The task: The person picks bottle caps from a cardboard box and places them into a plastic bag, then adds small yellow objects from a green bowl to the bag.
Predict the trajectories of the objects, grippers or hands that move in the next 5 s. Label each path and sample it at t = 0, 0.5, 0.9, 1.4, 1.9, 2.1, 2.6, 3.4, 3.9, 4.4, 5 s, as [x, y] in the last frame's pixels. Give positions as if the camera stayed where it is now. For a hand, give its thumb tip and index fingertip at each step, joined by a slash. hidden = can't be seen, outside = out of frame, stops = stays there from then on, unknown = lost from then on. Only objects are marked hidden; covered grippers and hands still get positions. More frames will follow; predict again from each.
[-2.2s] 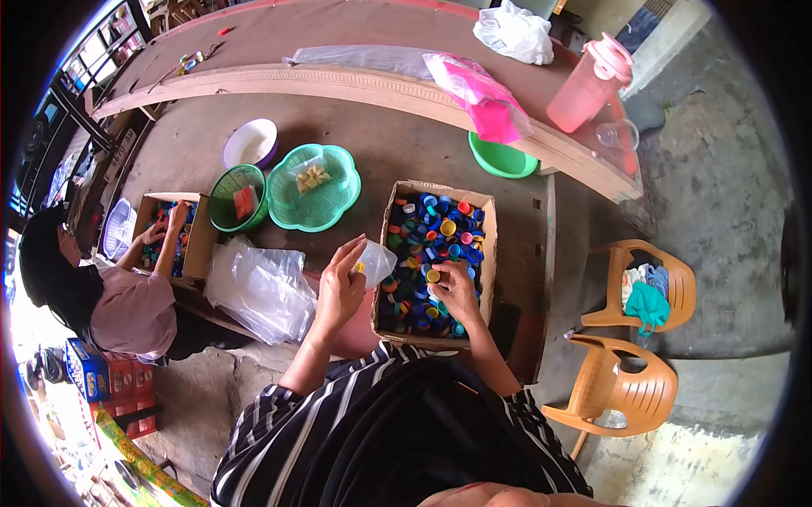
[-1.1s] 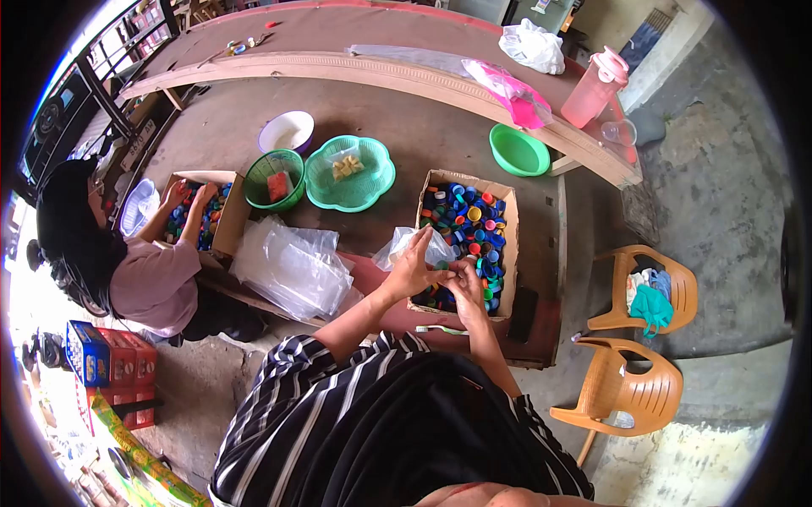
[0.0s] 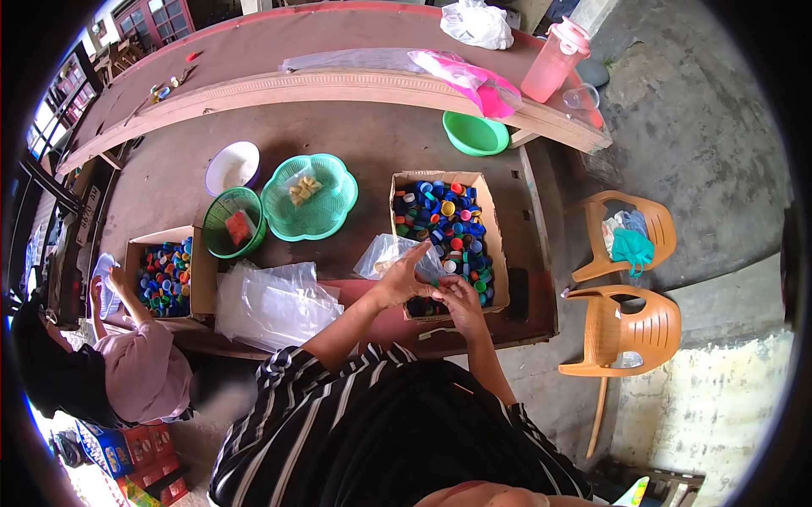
small clear plastic bag: [391, 259] [390, 247] [390, 240] [387, 247] [390, 265] [387, 267] [388, 276] [389, 273] [397, 264] [403, 256] [404, 247]
green bottle cap: hidden [429, 274] [427, 267] [429, 281] [429, 295] [422, 295] [426, 306] [422, 303] hidden hidden hidden
left hand: [438, 296]/[429, 241] [433, 286]/[426, 229] [430, 279]/[425, 223] [429, 293]/[422, 235] [433, 309]/[413, 254] [427, 308]/[409, 259] [427, 320]/[413, 267] [430, 298]/[413, 252] [447, 294]/[429, 241] [447, 287]/[443, 239] [402, 238]/[397, 226]
right hand: [442, 288]/[439, 282] [436, 278]/[433, 270] [434, 271]/[433, 261] [435, 283]/[435, 273] [435, 304]/[437, 296] [426, 311]/[429, 295] [424, 320]/[431, 308] [428, 306]/[432, 287] [447, 294]/[444, 282] [453, 286]/[448, 281] [414, 294]/[417, 283]

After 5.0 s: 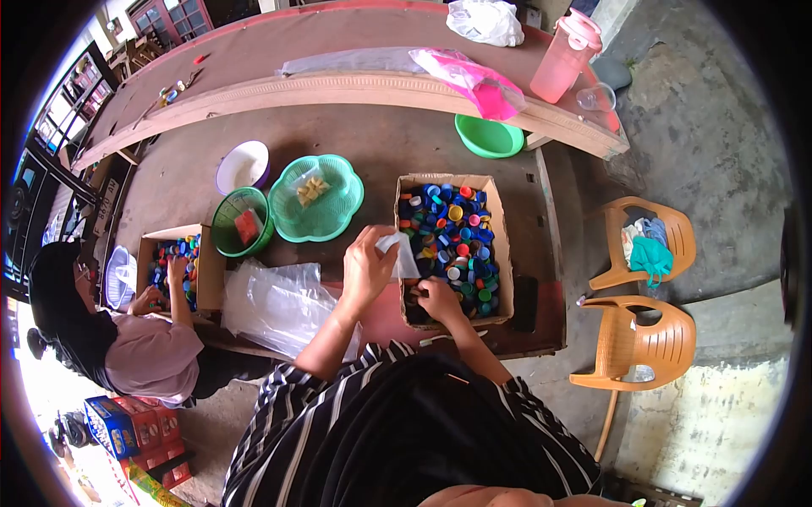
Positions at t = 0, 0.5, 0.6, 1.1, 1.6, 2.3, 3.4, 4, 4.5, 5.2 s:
small clear plastic bag: [398, 256] [415, 245] [415, 243] [388, 218] [365, 225] [365, 259] [388, 238] [390, 248] [376, 268] [373, 285]
left hand: [396, 246]/[392, 233] [402, 254]/[417, 227] [400, 249]/[415, 221] [364, 228]/[380, 198] [343, 233]/[356, 200] [341, 267]/[358, 231] [370, 250]/[384, 217] [369, 258]/[385, 227] [358, 283]/[370, 247] [354, 297]/[365, 263]
right hand: [416, 300]/[420, 289] [432, 253]/[424, 233] [434, 250]/[420, 223] [482, 227]/[482, 224] [479, 244]/[478, 231] [465, 247]/[469, 238] [473, 234]/[473, 233] [465, 234]/[463, 226] [471, 257]/[471, 256] [469, 265]/[469, 259]

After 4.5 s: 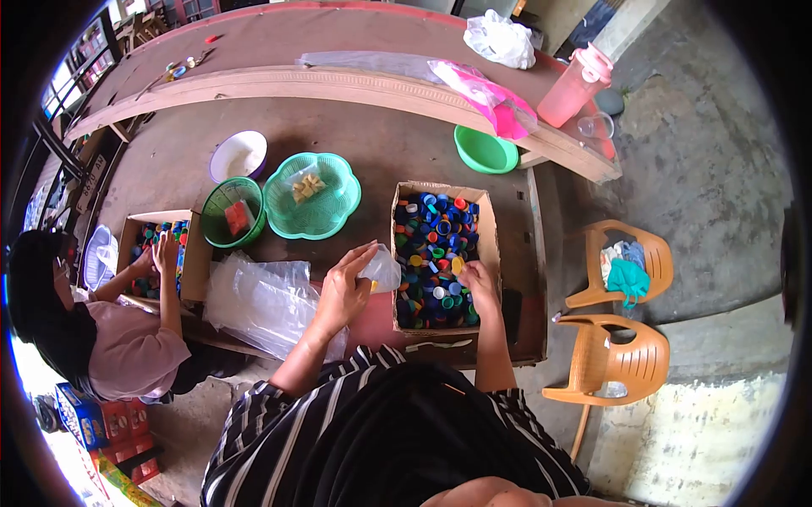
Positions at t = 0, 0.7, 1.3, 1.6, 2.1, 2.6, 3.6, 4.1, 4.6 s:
small clear plastic bag: [379, 270] [375, 287] [361, 294] [368, 273] [366, 265] [362, 256] [350, 294] [376, 301] [384, 285]
yellow bottle cap: [458, 265] [463, 272] [451, 254] [439, 251] hidden hidden hidden hidden hidden
left hand: [360, 283]/[375, 248] [355, 297]/[369, 264] [342, 303]/[355, 270] [347, 284]/[360, 249] [349, 263]/[378, 238] [312, 264]/[337, 218] [337, 308]/[348, 266] [353, 306]/[360, 262] [370, 299]/[376, 257]
right hand: [463, 267]/[461, 266] [460, 275]/[460, 269] [446, 254]/[448, 245] [435, 256]/[440, 243] [421, 270]/[419, 247] [379, 293]/[378, 276] [442, 308]/[435, 303] [431, 293]/[425, 282] [431, 229]/[425, 224]

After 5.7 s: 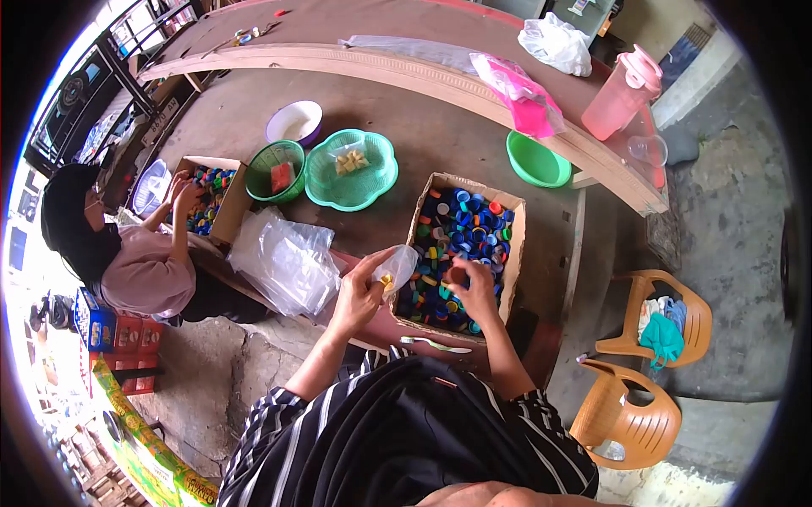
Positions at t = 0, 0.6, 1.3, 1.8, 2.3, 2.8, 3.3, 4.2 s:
small clear plastic bag: [393, 271] [391, 275] [401, 276] [393, 277] [392, 268] [394, 277] [370, 274] [383, 263]
yellow bottle cap: hidden hidden hidden hidden [450, 234] [452, 253] hidden hidden
left hand: [376, 287]/[392, 252] [375, 293]/[388, 254] [383, 292]/[394, 254] [377, 294]/[383, 256] [378, 286]/[385, 246] [379, 295]/[388, 256] [354, 291]/[363, 246] [368, 280]/[378, 239]
right hand: [451, 287]/[456, 261] [451, 292]/[450, 285] [420, 261]/[420, 246] [439, 221]/[442, 221] [447, 239]/[446, 238] [453, 261]/[458, 257] [449, 258]/[448, 255] [451, 270]/[437, 258]

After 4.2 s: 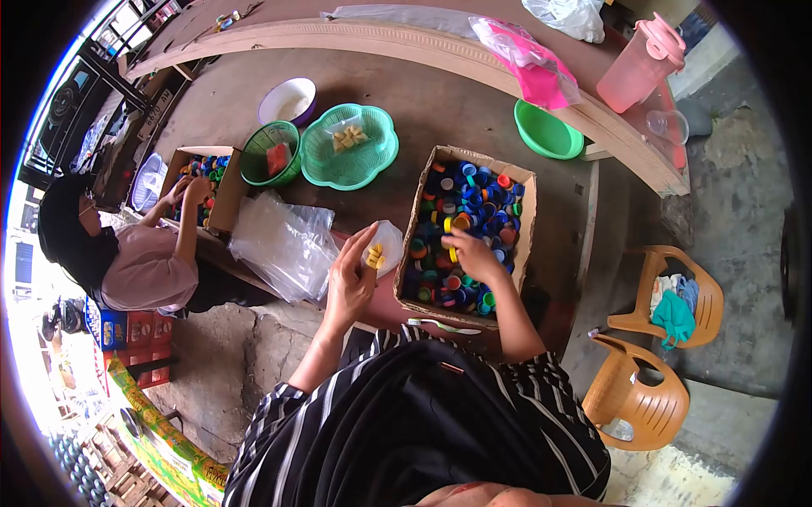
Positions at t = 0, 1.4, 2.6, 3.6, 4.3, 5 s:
small clear plastic bag: [382, 250] [380, 269] [396, 278] [400, 266] [411, 265] [405, 262]
left hand: [367, 269]/[375, 225] [362, 290]/[373, 246] [366, 283]/[363, 256] [388, 283]/[386, 261] [402, 286]/[406, 252] [395, 279]/[398, 247]
right hand: [458, 249]/[443, 237] [463, 274]/[457, 269] [462, 289]/[467, 281] [446, 290]/[458, 278] [419, 287]/[430, 255] [512, 331]/[544, 335]

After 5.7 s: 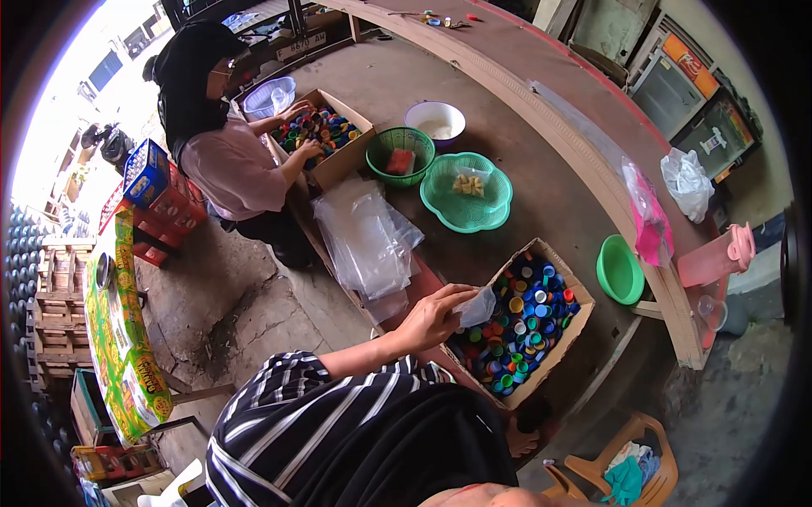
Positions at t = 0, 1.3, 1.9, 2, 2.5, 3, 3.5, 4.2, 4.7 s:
small clear plastic bag: hidden [490, 314] [496, 314] [496, 314] [499, 315] [509, 319] [514, 317] [521, 310] [522, 309]
right hand: [513, 418]/[535, 431] [473, 358]/[476, 340] [477, 354]/[482, 339] [475, 354]/[480, 341] [462, 353]/[476, 337] [463, 357]/[469, 340] [477, 346]/[488, 336] [479, 355]/[490, 342] [488, 349]/[491, 341]

